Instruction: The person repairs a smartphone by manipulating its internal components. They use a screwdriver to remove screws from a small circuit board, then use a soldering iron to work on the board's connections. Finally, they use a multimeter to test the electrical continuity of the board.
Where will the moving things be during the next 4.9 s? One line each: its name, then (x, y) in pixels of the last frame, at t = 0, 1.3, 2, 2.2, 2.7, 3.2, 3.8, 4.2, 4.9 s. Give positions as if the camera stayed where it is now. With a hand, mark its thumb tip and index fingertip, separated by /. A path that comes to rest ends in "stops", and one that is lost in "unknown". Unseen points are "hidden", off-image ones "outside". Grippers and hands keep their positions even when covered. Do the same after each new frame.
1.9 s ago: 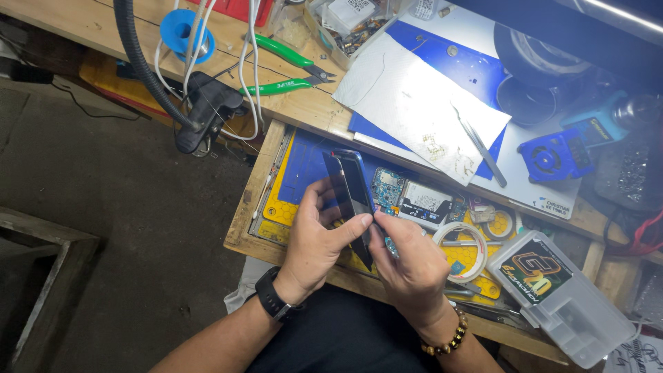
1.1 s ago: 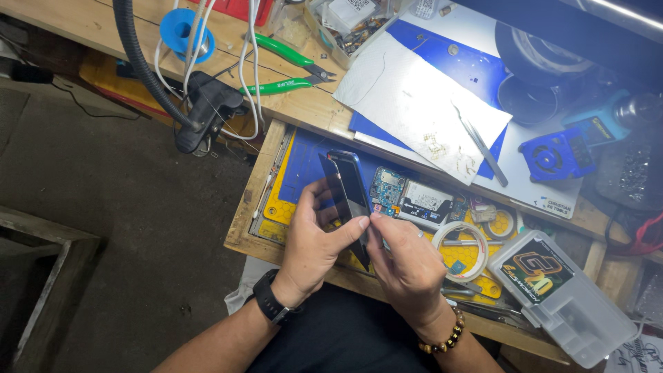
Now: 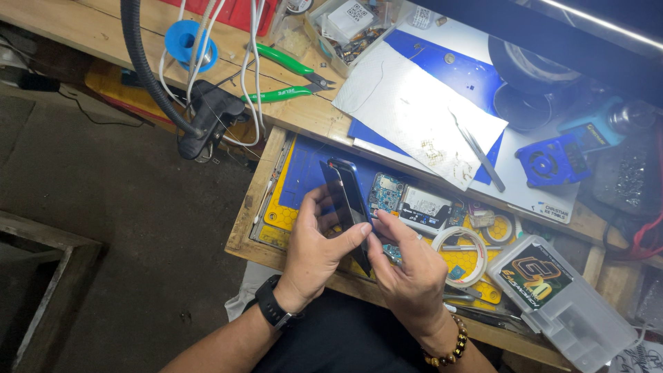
blue phone back cover with gray inside: (360, 210) (371, 206) (371, 207) (371, 206) (372, 207) (373, 206) (372, 205) (373, 204) (366, 208)
right hand: (370, 235)/(383, 211) (373, 209)/(376, 194) (371, 213)/(380, 207) (370, 215)/(380, 207) (371, 215)/(380, 208) (371, 216)/(380, 207) (371, 211)/(380, 206) (372, 211)/(382, 205) (379, 208)/(372, 196)

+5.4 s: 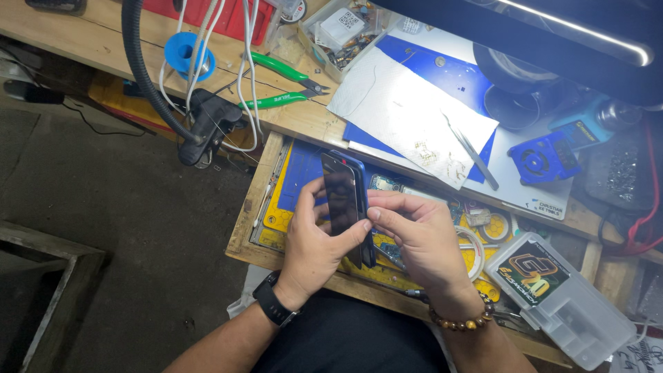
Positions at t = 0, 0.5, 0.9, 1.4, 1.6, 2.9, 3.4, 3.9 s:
blue phone back cover with gray inside: (363, 209) (366, 208) (370, 207) (370, 206) (369, 206) (345, 210) (350, 212) (352, 213)
left hand: (368, 224)/(339, 180) (370, 225)/(336, 176) (372, 225)/(335, 173) (372, 223)/(335, 172) (371, 224)/(335, 173) (349, 220)/(325, 181) (358, 229)/(329, 186) (360, 229)/(332, 186)
right hand: (375, 213)/(369, 203) (381, 207)/(371, 203) (384, 204)/(375, 200) (382, 202)/(372, 198) (384, 203)/(375, 200) (367, 260)/(362, 228) (364, 254)/(367, 225) (368, 253)/(373, 223)

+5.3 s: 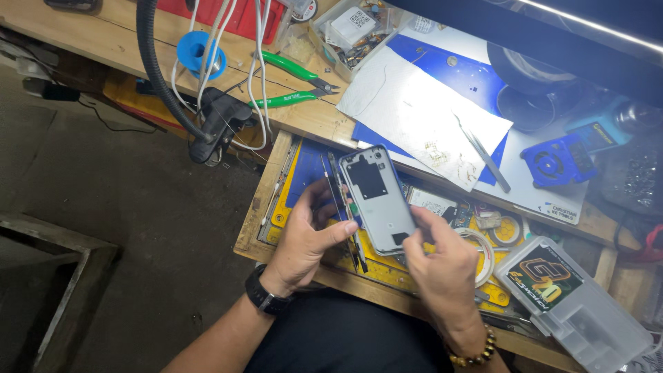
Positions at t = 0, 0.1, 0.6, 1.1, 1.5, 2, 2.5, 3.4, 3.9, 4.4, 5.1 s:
smartphone body with black screen: (345, 211) (343, 213) (344, 219) (354, 222) (356, 225) (355, 228) (358, 231) (351, 210) (356, 192) (337, 195) (329, 183)
blue phone back cover with gray inside: (379, 200) (393, 211) (421, 247) (425, 248) (425, 248) (425, 248) (425, 248) (425, 248) (425, 248) (425, 248) (408, 240)
left hand: (353, 227)/(340, 179) (347, 225)/(341, 182) (341, 227)/(347, 187) (350, 236)/(360, 198) (349, 246)/(362, 199) (350, 248)/(363, 198) (367, 240)/(345, 191) (351, 219)/(350, 199) (364, 223)/(351, 195) (350, 217)/(343, 193) (318, 197)/(316, 187)
right hand: (414, 229)/(416, 206) (433, 230)/(432, 209) (462, 244)/(460, 229) (355, 284)/(368, 232) (349, 293)/(365, 239) (351, 291)/(364, 242) (367, 270)/(370, 235) (375, 242)/(371, 219) (372, 226)/(381, 204) (341, 272)/(351, 221) (388, 258)/(398, 207)

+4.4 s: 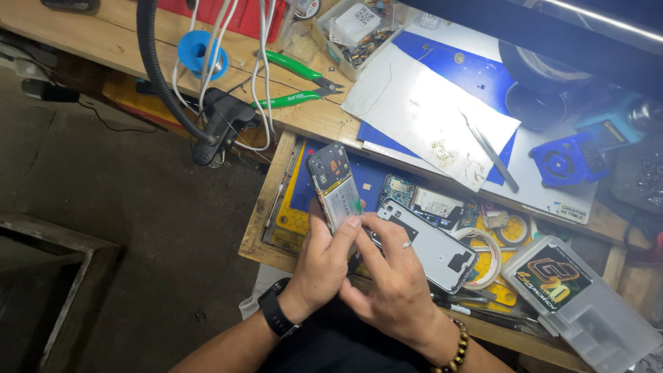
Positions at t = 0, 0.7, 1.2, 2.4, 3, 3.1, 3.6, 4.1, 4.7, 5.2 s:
smartphone body with black screen: (339, 197) (330, 184) (328, 188) (321, 190) (322, 189) (325, 187) (326, 186) (328, 186) (342, 189) (337, 191)
blue phone back cover with gray inside: (426, 246) (411, 243) (431, 242) (421, 249) stops
left hand: (352, 219)/(345, 194) (320, 199)/(317, 189) (318, 199)/(316, 184) (320, 202)/(323, 170) (316, 206)/(327, 185) (315, 206)/(326, 184) (318, 205)/(328, 186) (318, 208)/(327, 186) (323, 212)/(331, 196) (319, 209)/(332, 189)
right hand: (344, 275)/(353, 224) (391, 259)/(400, 208) (377, 235)/(376, 203) (348, 182)/(348, 172) (348, 184)/(348, 170) (353, 185)/(354, 169) (356, 201)/(345, 181) (354, 200)/(344, 180) (373, 188)/(365, 181) (362, 196)/(354, 187)

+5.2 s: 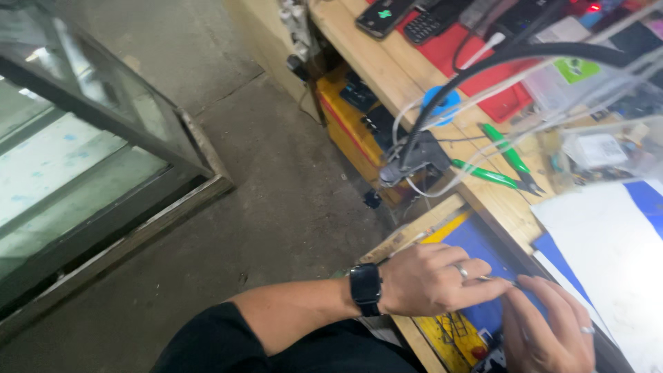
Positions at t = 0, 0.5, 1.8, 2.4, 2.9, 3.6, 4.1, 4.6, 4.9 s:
smartphone body with black screen: (492, 279) (493, 267) (494, 270) (500, 269) (495, 273) (484, 265) (479, 263) (491, 269) (501, 273)
left hand: (472, 285)/(501, 278) (473, 279)/(498, 267) (478, 277)/(495, 267) (476, 268)/(505, 266) (485, 265)/(497, 263) (468, 261)/(480, 258) (463, 258)/(477, 254) (481, 264)/(490, 259) (486, 269)/(503, 264)
right hand: (504, 298)/(507, 285) (504, 299)/(514, 277) (502, 298)/(512, 277) (543, 367)/(571, 357) outside outside outside outside outside

